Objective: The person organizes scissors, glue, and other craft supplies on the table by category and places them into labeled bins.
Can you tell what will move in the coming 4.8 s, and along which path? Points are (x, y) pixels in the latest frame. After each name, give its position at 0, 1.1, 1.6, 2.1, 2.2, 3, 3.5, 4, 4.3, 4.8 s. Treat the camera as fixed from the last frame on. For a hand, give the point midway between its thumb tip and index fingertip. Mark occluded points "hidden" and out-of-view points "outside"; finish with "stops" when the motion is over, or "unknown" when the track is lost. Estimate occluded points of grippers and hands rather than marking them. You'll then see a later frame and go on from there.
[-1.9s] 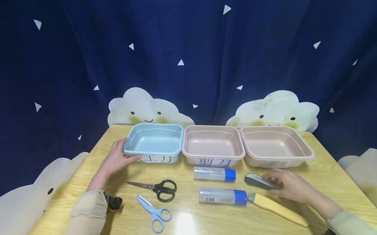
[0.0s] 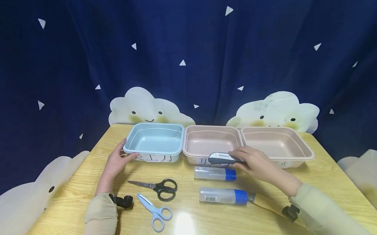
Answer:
black and gray utility knife: (231, 159) (190, 144) (176, 141) (166, 141) (164, 140) (156, 143) (159, 147) stops
right hand: (233, 159) (192, 145) (180, 141) (169, 140) (168, 139) (159, 141) (160, 144) (162, 141) (165, 141) (172, 146)

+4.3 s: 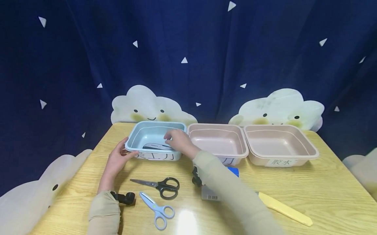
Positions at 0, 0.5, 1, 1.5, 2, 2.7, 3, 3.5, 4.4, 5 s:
yellow utility knife: (282, 208) (282, 208) (282, 208) (282, 208) (282, 208) (282, 208) (282, 208) (281, 208) (272, 185) (250, 165)
right hand: (167, 139) (174, 145) (198, 149) (220, 156) (246, 172) (268, 203) (279, 210) (287, 213) (279, 189) (254, 167)

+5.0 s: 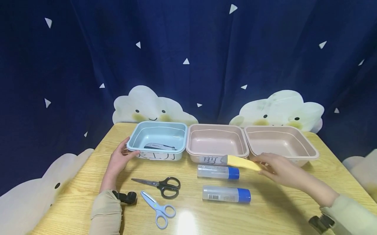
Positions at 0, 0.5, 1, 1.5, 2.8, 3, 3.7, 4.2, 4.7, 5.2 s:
yellow utility knife: (250, 165) (222, 151) (201, 141) (182, 139) (162, 141) (162, 142) (161, 147) stops
right hand: (255, 167) (230, 152) (211, 143) (193, 142) (171, 143) (169, 144) (170, 143) (169, 148) (171, 161) (168, 178)

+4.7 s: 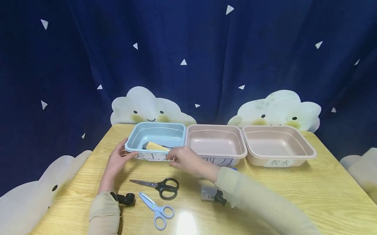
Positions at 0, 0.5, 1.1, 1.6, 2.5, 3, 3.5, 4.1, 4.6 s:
black-handled scissors: (158, 186) (158, 186) (158, 186) (160, 186) (174, 172) (190, 153) (206, 141) (215, 140) (214, 144)
right hand: (169, 162) (166, 179) (166, 187) (169, 187) (184, 169) (197, 151) (213, 141) (223, 140) (223, 144)

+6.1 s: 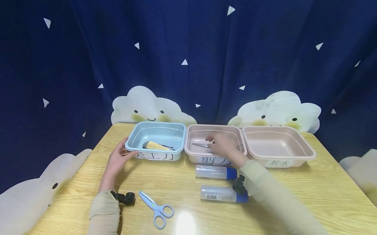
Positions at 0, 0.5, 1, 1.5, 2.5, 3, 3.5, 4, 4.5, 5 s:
light blue scissors: (157, 209) (157, 209) (157, 209) (157, 209) (162, 201) (176, 182) (195, 160) (210, 144) (215, 146) (215, 150)
right hand: (209, 142) (192, 152) (172, 177) (159, 206) (170, 203) (182, 183) (201, 160) (217, 142) (223, 143) (220, 148)

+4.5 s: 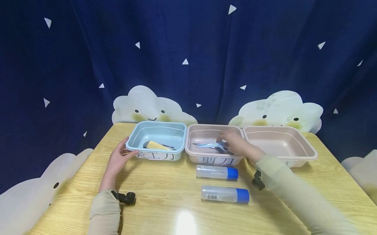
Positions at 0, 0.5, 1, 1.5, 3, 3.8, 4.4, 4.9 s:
clear glue bottle with blue cap: (225, 194) (225, 194) (225, 194) (225, 194) (225, 194) (238, 177) (259, 155) (267, 145)
right hand: (224, 143) (221, 148) (221, 146) (221, 143) (217, 196) (231, 175) (252, 155) (262, 144)

